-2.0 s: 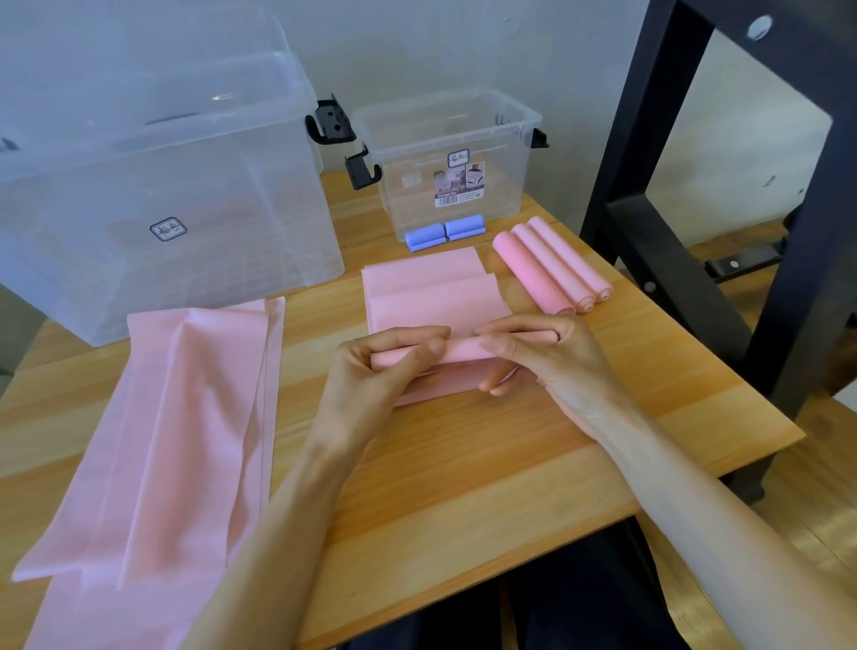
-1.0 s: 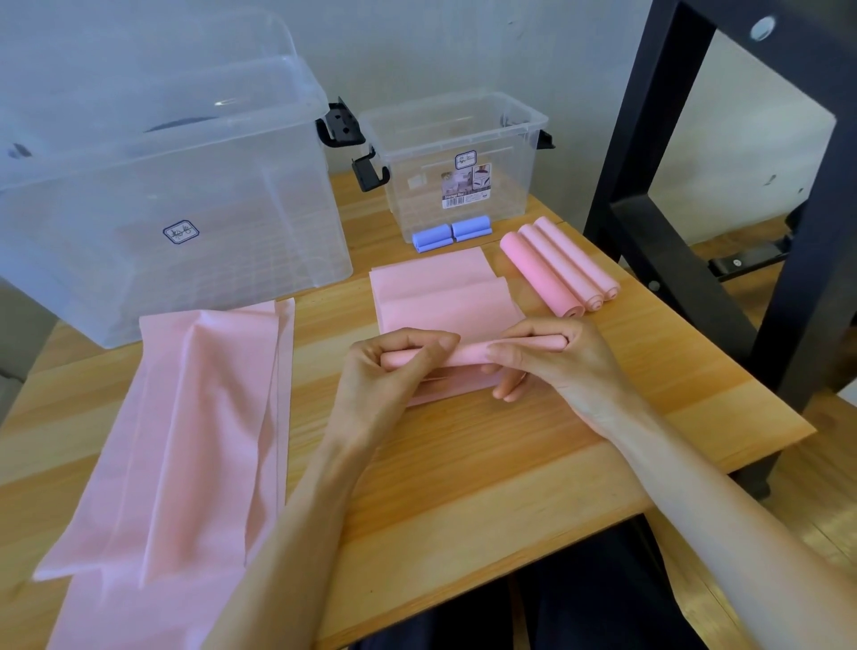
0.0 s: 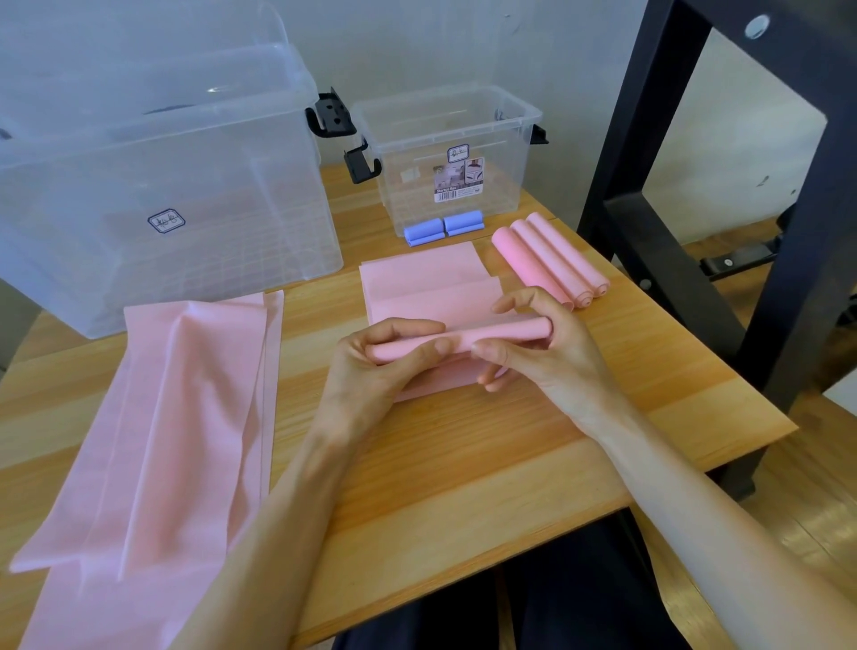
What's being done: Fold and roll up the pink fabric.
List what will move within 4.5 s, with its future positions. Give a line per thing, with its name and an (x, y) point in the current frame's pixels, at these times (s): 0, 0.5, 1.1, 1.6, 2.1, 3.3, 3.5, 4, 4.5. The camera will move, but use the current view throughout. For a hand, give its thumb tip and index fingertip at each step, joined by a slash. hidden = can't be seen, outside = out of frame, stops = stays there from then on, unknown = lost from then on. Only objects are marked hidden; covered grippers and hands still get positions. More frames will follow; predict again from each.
left hand: (450, 345)/(446, 330) (428, 326)/(443, 322) (434, 340)/(444, 338) (438, 339)/(445, 336) (440, 345)/(444, 340) (445, 354)/(444, 340) (437, 343)/(440, 342) stops
right hand: (476, 346)/(489, 312) (502, 314)/(481, 329) (475, 360)/(469, 336) (474, 360)/(467, 335) (474, 360)/(469, 340) (478, 345)/(472, 348) (474, 361)/(468, 333) (475, 357)/(469, 339) (477, 350)/(470, 342)

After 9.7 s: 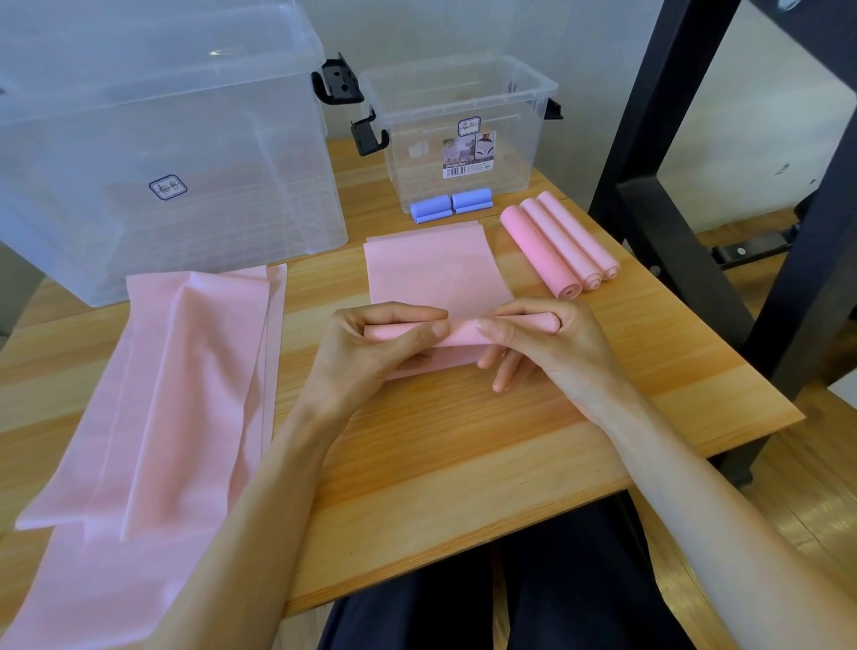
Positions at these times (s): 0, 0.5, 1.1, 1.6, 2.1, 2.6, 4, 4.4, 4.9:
right hand: (480, 326)/(475, 323) (479, 332)/(475, 321) (476, 340)/(484, 306) (478, 333)/(481, 306) (479, 327)/(482, 314) (479, 331)/(479, 308) (487, 317)/(480, 329) (479, 337)/(471, 321) (477, 333)/(472, 323)

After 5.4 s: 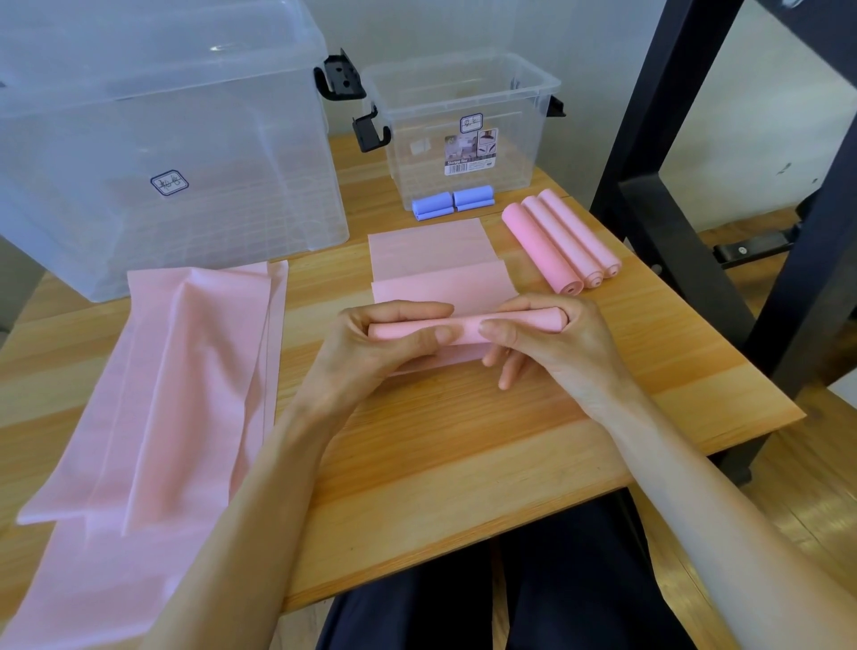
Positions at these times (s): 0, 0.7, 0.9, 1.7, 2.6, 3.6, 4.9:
left hand: (451, 330)/(454, 308) (445, 324)/(446, 314) stops
right hand: (485, 328)/(479, 321) (479, 330)/(475, 316) (474, 341)/(471, 312) (485, 325)/(477, 313) (482, 331)/(479, 329) (482, 328)/(479, 329) (476, 340)/(476, 310)

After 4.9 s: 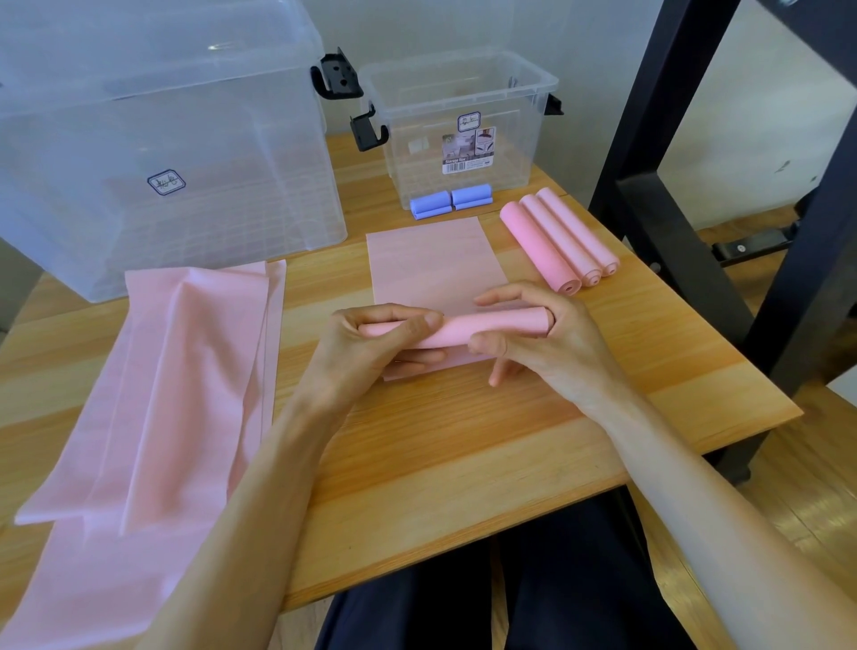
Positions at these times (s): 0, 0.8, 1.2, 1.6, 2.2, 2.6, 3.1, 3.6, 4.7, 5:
right hand: (474, 339)/(473, 309) (480, 327)/(478, 327) (470, 348)/(470, 319) (473, 345)/(471, 314) (471, 346)/(471, 306) (479, 328)/(477, 320) (474, 334)/(474, 322) (478, 329)/(477, 318) (472, 339)/(479, 315) (479, 324)/(484, 327)

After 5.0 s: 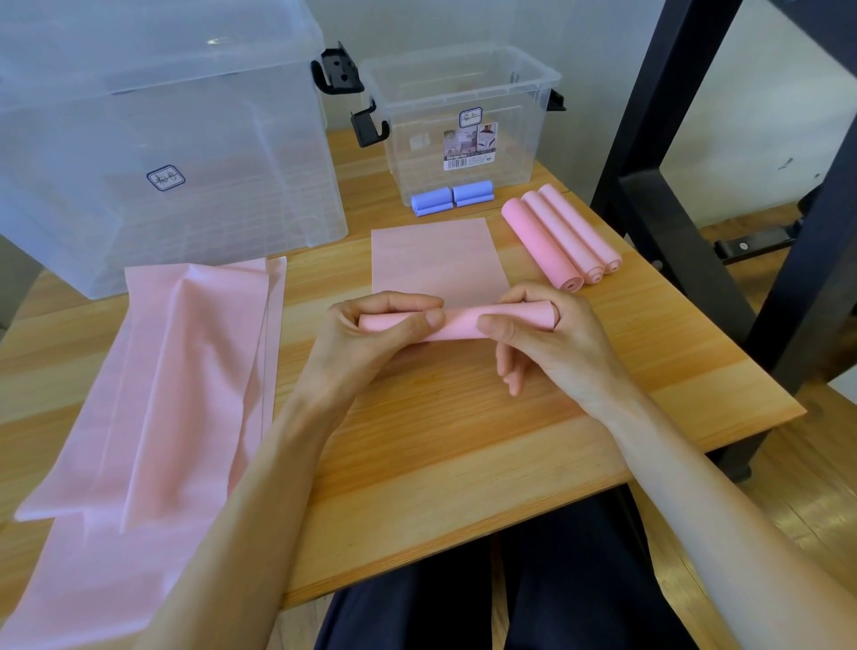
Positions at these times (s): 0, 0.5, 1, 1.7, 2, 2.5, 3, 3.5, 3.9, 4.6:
right hand: (480, 321)/(485, 324) (479, 329)/(482, 319) (480, 330)/(480, 316) (483, 317)/(488, 327) (474, 340)/(473, 311) (475, 337)/(476, 318) (472, 343)/(473, 308) (471, 344)/(473, 302) (474, 337)/(474, 311) (476, 337)/(476, 313)

